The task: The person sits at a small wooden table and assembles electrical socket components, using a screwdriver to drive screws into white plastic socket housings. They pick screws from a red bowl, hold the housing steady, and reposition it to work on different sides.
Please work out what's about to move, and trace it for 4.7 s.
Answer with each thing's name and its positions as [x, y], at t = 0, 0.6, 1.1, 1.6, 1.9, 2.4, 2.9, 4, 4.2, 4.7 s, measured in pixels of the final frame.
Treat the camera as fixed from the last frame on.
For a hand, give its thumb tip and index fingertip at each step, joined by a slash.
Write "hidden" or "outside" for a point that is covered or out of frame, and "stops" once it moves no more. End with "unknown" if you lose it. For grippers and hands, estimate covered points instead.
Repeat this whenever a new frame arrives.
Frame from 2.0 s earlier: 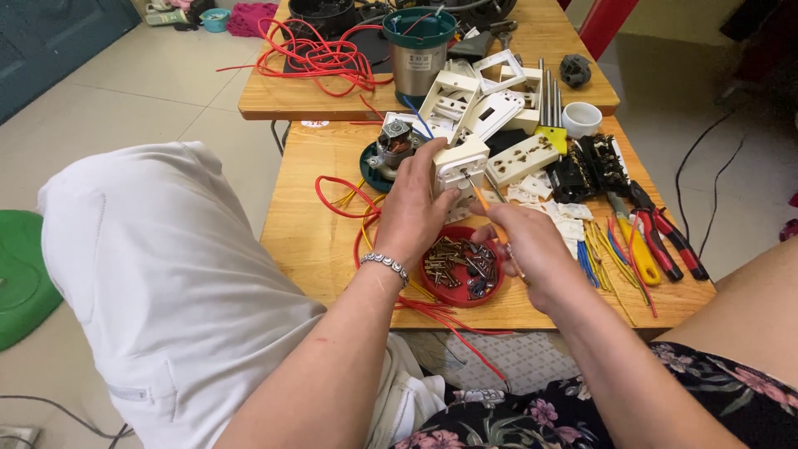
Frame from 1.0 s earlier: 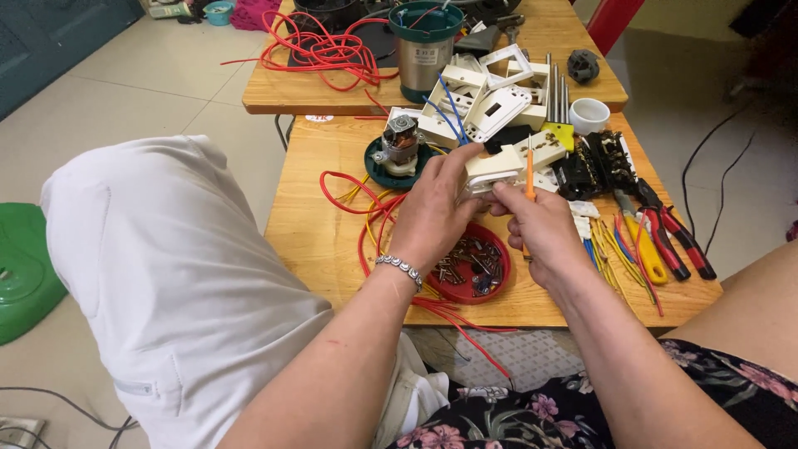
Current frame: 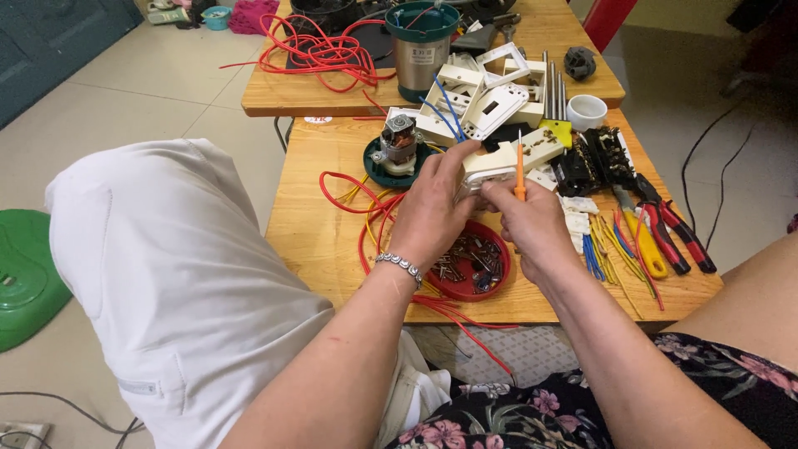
right hand: [483, 185]/[487, 195] [492, 178]/[489, 196] [492, 180]/[482, 200] [492, 183]/[479, 198] [485, 185]/[489, 198] [501, 176]/[485, 197] [488, 188]/[497, 197] [496, 180]/[484, 199] [490, 187]/[486, 198] [487, 184]/[491, 195]

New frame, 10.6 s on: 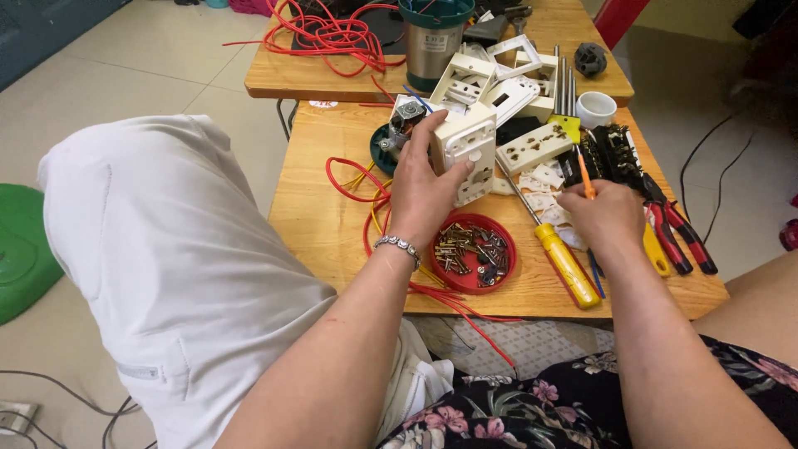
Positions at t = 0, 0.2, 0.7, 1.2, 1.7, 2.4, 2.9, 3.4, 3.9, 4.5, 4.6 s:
white socket box with blue wires: [466, 152] [462, 152] [463, 156] [482, 146] [515, 159] [510, 160] [490, 155] [469, 161] stops
small orange screwdriver: [585, 178] [566, 181] [492, 224] [555, 181] [556, 211] [576, 159] [536, 156] [496, 199] [521, 213] [520, 259] [520, 259]
large yellow and red screwdriver: [555, 249] [555, 249] [555, 249] [555, 249] [555, 249] [555, 249] hidden hidden hidden [554, 237] [559, 225]
left hand: [471, 165]/[445, 111] [466, 162]/[440, 106] [467, 169]/[443, 113] [481, 155]/[445, 105] [505, 184]/[480, 122] [498, 188]/[487, 107] [477, 188]/[478, 121] [468, 176]/[462, 121] [467, 175]/[469, 121] [461, 181]/[461, 123] [459, 183]/[461, 125]
right hand: [562, 201]/[572, 197] [539, 205]/[547, 200] [482, 255]/[483, 251] [528, 162]/[528, 177] [565, 137]/[534, 155] [519, 158]/[556, 143] [512, 150]/[522, 139] [499, 213]/[496, 199] [522, 224]/[524, 211] [552, 254]/[564, 234] [565, 241]/[573, 224]

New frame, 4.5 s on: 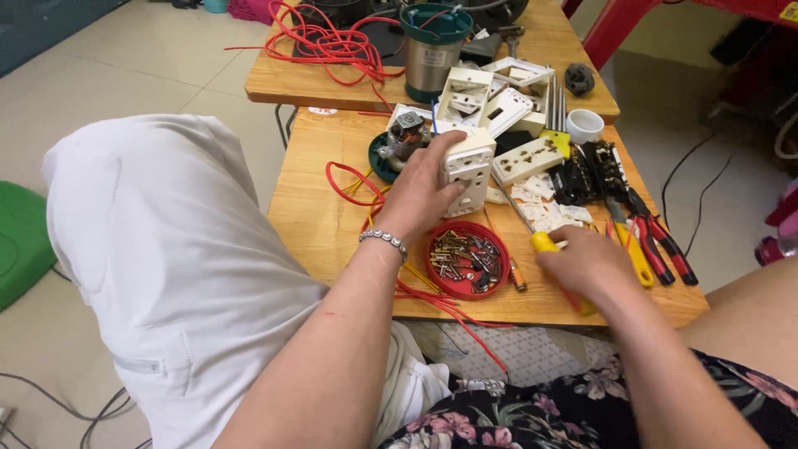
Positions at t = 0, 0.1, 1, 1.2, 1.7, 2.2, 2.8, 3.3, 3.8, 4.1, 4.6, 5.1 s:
white socket box with blue wires: [468, 170] [466, 169] [475, 171] [477, 170] [475, 171] [478, 172] [483, 171] [482, 170] [481, 168] [483, 169] [484, 169] [494, 169]
large yellow and red screwdriver: [546, 244] [552, 233] [540, 296] [539, 294] [538, 287] [546, 284] [546, 292] [552, 287] [550, 283] [535, 299] [534, 298] [535, 310]
left hand: [460, 188]/[462, 132] [458, 189]/[462, 134] [471, 184]/[473, 134] [473, 184]/[475, 135] [470, 187]/[475, 138] [471, 190]/[481, 142] [476, 189]/[484, 143] [476, 188]/[483, 142] [475, 186]/[483, 138] [476, 188]/[486, 141] [476, 189]/[485, 141] [478, 196]/[496, 149]
right hand: [544, 261]/[555, 243] [557, 248]/[565, 232] [545, 319]/[524, 303] [544, 317]/[524, 299] [563, 299]/[520, 313] [567, 280]/[522, 275] [577, 301]/[523, 304] [565, 306]/[562, 277] [586, 307]/[542, 314] [558, 325]/[529, 343] [562, 321]/[510, 315] [538, 329]/[519, 322]

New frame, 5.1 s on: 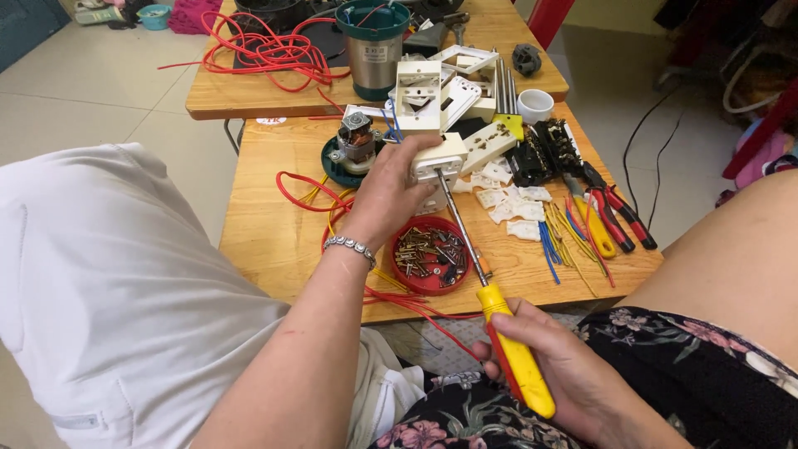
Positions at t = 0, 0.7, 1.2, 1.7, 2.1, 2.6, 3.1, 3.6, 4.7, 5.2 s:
white socket box with blue wires: [439, 163] [442, 165] [448, 166] [448, 169] [448, 170] [449, 170] [456, 168] [458, 164] stops
large yellow and red screwdriver: [493, 301] [497, 307] [503, 311] [502, 316] [502, 316] [507, 319] [508, 319] [512, 321] stops
left hand: [428, 193]/[438, 143] [434, 198]/[443, 151] [434, 200]/[446, 151] [435, 201]/[449, 154] [435, 203]/[449, 156] [437, 205]/[452, 156] [444, 204]/[458, 156] [447, 195]/[460, 149] stops
right hand: [498, 320]/[482, 314] [473, 327]/[476, 295] [492, 269]/[470, 289] [464, 224]/[453, 235] [456, 217]/[454, 226] [463, 215]/[461, 221] [463, 213]/[463, 219] [469, 212]/[467, 218] stops

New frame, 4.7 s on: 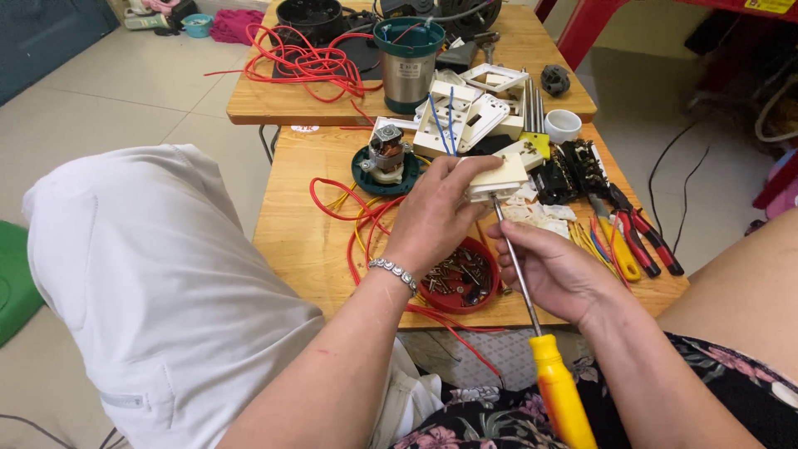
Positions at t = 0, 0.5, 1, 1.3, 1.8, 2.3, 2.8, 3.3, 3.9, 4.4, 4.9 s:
white socket box with blue wires: [496, 177] [495, 178] [495, 178] [498, 180] [497, 184] [502, 186] stops
large yellow and red screwdriver: [541, 339] [547, 339] [545, 339] [550, 343] [551, 345] [555, 349] [561, 351] [559, 353] [564, 357] stops
left hand: [482, 207]/[500, 161] [481, 210]/[499, 164] [480, 212]/[499, 166] [480, 215]/[500, 169] [474, 214]/[500, 171] [478, 216]/[504, 171] [482, 217]/[506, 170] stops

